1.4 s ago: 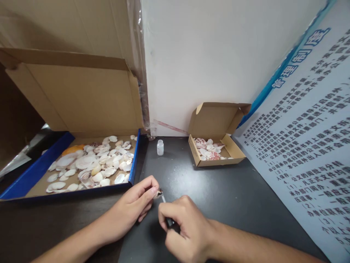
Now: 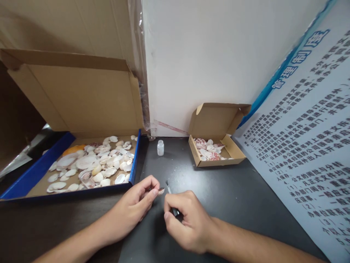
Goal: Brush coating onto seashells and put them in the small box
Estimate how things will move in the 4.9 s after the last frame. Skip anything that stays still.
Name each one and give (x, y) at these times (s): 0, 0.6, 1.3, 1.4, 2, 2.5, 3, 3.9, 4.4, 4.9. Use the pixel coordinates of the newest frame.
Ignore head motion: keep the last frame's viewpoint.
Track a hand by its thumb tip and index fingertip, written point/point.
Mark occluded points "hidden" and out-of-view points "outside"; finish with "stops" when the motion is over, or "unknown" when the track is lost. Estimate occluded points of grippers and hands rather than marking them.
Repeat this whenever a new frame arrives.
small brush with black cap handle: (172, 204) (172, 207) (169, 208) (168, 209) (169, 198) (173, 196) (169, 206) (172, 203) (172, 207) (172, 209)
small ribbed cream seashell: (161, 191) (161, 191) (161, 190) (160, 190) (157, 183) (155, 183) (159, 185) stops
left hand: (160, 188)/(156, 197) (160, 189)/(156, 198) (161, 186)/(157, 195) (161, 186)/(157, 195) (157, 182)/(154, 189) (158, 180)/(154, 188) (159, 182)/(155, 190) stops
right hand: (167, 224)/(173, 226) (168, 226)/(173, 229) (167, 229)/(171, 230) (167, 230)/(171, 230) (170, 211)/(168, 200) (173, 205)/(174, 198) (170, 216)/(170, 207) (172, 213)/(173, 208) (173, 215)/(174, 210) (172, 217)/(173, 212)

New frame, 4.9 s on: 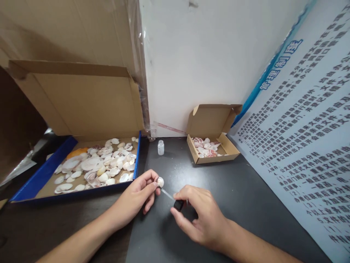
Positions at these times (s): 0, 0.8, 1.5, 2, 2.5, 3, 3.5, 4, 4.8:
small brush with black cap handle: (174, 201) (177, 199) (180, 183) (225, 157) (235, 151) (240, 145) (240, 142) (233, 149) (225, 153)
small ribbed cream seashell: (160, 182) (160, 185) (155, 187) (198, 167) hidden hidden hidden hidden hidden
larger pinkish-white seashell: hidden hidden hidden hidden hidden hidden (227, 133) (195, 174) (173, 189)
left hand: (162, 180)/(158, 186) (160, 183)/(158, 189) (157, 182)/(153, 190) (200, 164)/(200, 171) (221, 149)/(217, 150) (224, 144)/(219, 139) (230, 128)/(231, 138) (195, 166)/(192, 174) (186, 196)/(175, 199)
right hand: (175, 208)/(176, 203) (176, 208)/(178, 204) (183, 188)/(179, 184) (217, 163)/(221, 163) (231, 150)/(233, 158) (239, 145)/(239, 153) (239, 145)/(240, 154) (226, 149)/(228, 158) (219, 151)/(222, 160)

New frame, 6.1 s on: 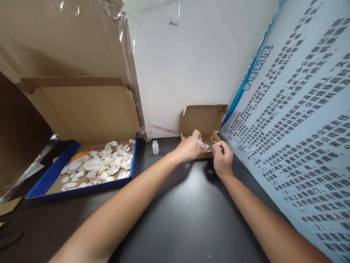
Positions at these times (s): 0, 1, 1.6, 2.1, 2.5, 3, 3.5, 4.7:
left hand: (201, 146)/(202, 140) (201, 151)/(197, 150) (201, 140)/(201, 146) (202, 152)/(198, 152) (206, 153)/(201, 151) (199, 148)/(206, 145) (210, 151)/(210, 151) (207, 146)/(202, 148)

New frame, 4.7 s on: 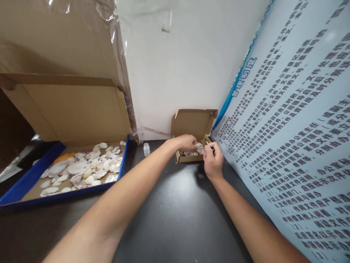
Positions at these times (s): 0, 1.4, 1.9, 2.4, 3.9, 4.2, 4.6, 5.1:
small brush with black cap handle: (211, 148) (195, 155) (149, 129) (156, 131) (148, 142) stops
small white seashell: hidden (150, 182) (140, 177) (140, 177) (143, 187) (144, 188) hidden hidden
left hand: (197, 150)/(193, 151) (154, 182)/(152, 179) (146, 177)/(143, 174) (144, 177)/(139, 181) (149, 186)/(143, 189) (149, 187)/(143, 190) (135, 159)/(132, 163) (146, 153)/(148, 153)
right hand: (206, 146)/(207, 152) (191, 153)/(193, 160) (150, 129)/(154, 134) (156, 132)/(158, 135) (146, 144)/(146, 144) stops

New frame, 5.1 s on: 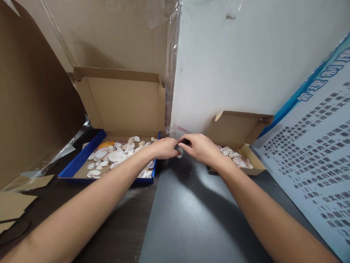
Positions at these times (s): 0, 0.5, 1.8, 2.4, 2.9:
small brush with black cap handle: (185, 142) (187, 140) (200, 130) (201, 137) (201, 138)
small clear coating bottle: (180, 152) (179, 146) (181, 143) (184, 147) (184, 148)
left hand: (180, 153)/(180, 153) (182, 148)/(180, 145) (183, 146)/(179, 148) (184, 150)/(184, 149) (181, 178)/(187, 173)
right hand: (180, 144)/(179, 144) (183, 142)/(180, 141) (200, 129)/(197, 129) (202, 135)/(191, 131) (203, 137)/(192, 134)

